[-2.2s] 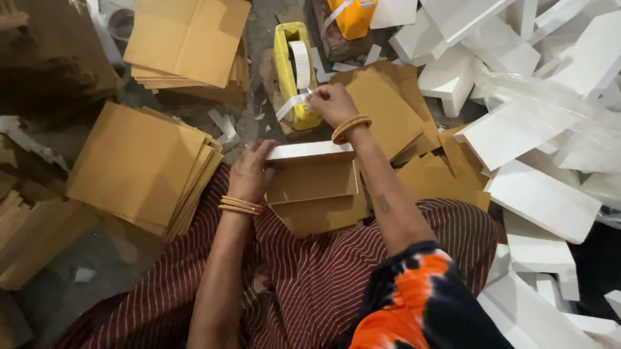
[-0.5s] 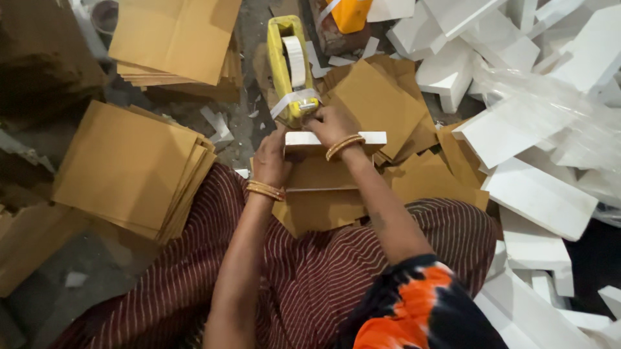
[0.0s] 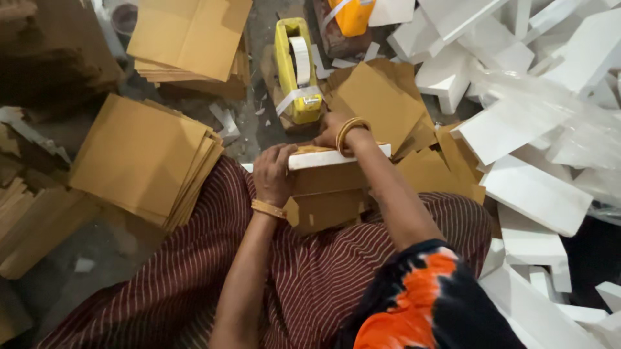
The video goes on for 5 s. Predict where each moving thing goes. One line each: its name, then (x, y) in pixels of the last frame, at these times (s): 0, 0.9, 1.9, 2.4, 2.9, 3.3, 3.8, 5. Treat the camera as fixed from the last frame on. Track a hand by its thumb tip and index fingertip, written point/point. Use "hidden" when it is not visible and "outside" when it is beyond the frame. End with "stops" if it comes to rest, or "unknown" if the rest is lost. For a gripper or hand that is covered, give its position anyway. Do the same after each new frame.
white foam corner piece with brown cardboard covering: (332, 170) (317, 146) (295, 163) (294, 155) (291, 157) (291, 161) (300, 171) (322, 147)
left hand: (290, 167)/(294, 148) (295, 152)/(281, 131) (291, 154)/(299, 133) (294, 150)/(295, 124) (290, 155)/(292, 129) (288, 149)/(292, 129) (306, 166)/(310, 152) (284, 144)/(287, 125)
right hand: (319, 144)/(325, 138) (335, 169)/(338, 157) (310, 94)/(309, 99) (324, 149)/(322, 150) (331, 141)/(333, 126) (310, 114)/(308, 123) (332, 149)/(330, 135) (321, 89)/(321, 90)

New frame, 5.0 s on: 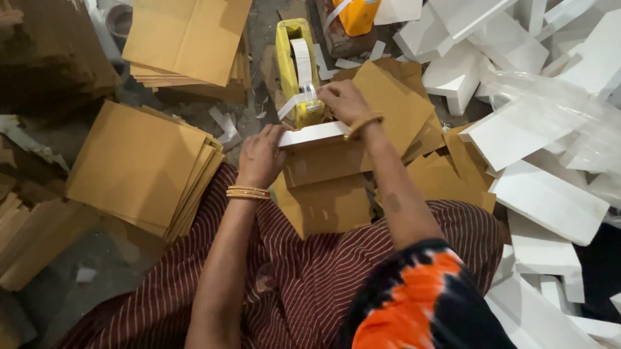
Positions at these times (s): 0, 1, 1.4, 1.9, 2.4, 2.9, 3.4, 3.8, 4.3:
white foam corner piece with brown cardboard covering: (323, 153) (345, 148) (346, 149) (343, 154) (344, 156) (352, 164) (353, 165) (361, 145) hidden
left hand: (283, 150)/(287, 130) (314, 148)/(308, 131) (308, 151)/(304, 130) (302, 154)/(301, 135) (299, 157)/(301, 136) (304, 170)/(308, 157) (308, 173)/(305, 153) (296, 172)/(283, 156) (295, 183)/(286, 170)
right hand: (321, 92)/(322, 93) (317, 159)/(313, 152) (330, 138)/(334, 129) (316, 127)/(321, 127) (313, 129)/(319, 127) (331, 139)/(338, 118) (351, 181)/(339, 149) (400, 160)/(404, 137) (319, 202)/(321, 176)

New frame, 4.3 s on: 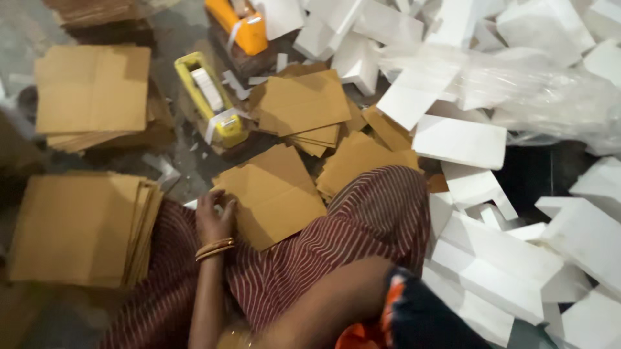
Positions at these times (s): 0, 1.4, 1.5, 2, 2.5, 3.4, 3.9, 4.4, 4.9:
plain white foam corner piece: (460, 142) (468, 139) (457, 143) (415, 128) (417, 89) (245, 209) (231, 188) (237, 186) (239, 177)
large brown cardboard sheet: (270, 194) (275, 193) (274, 193) (270, 182) (256, 185) (267, 200) stops
left hand: (233, 203)/(221, 193) (244, 199)/(235, 171) (245, 201)/(235, 171) (235, 196)/(213, 171) (224, 196)/(202, 173) (236, 189)/(226, 184) (227, 182)/(220, 168) (243, 174)/(232, 156) (244, 171)/(228, 155)
right hand: (243, 206)/(242, 184) (480, 143)/(514, 132) (489, 138)/(514, 131) (465, 114)/(470, 116) (451, 130)/(479, 99) (289, 207)/(266, 195) (272, 199)/(258, 175) (264, 178)/(254, 139) (311, 102)/(308, 75)

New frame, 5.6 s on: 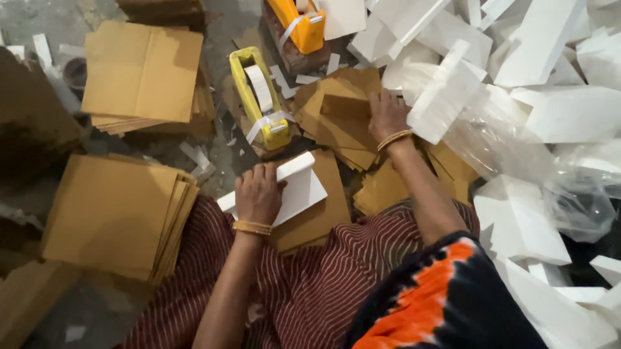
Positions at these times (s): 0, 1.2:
plain white foam corner piece: (279, 191) (266, 188)
small creased brown cardboard sheet: (351, 111) (287, 200)
left hand: (284, 182)/(272, 168) (269, 184)/(265, 169)
right hand: (378, 115)/(375, 97) (285, 181)/(275, 159)

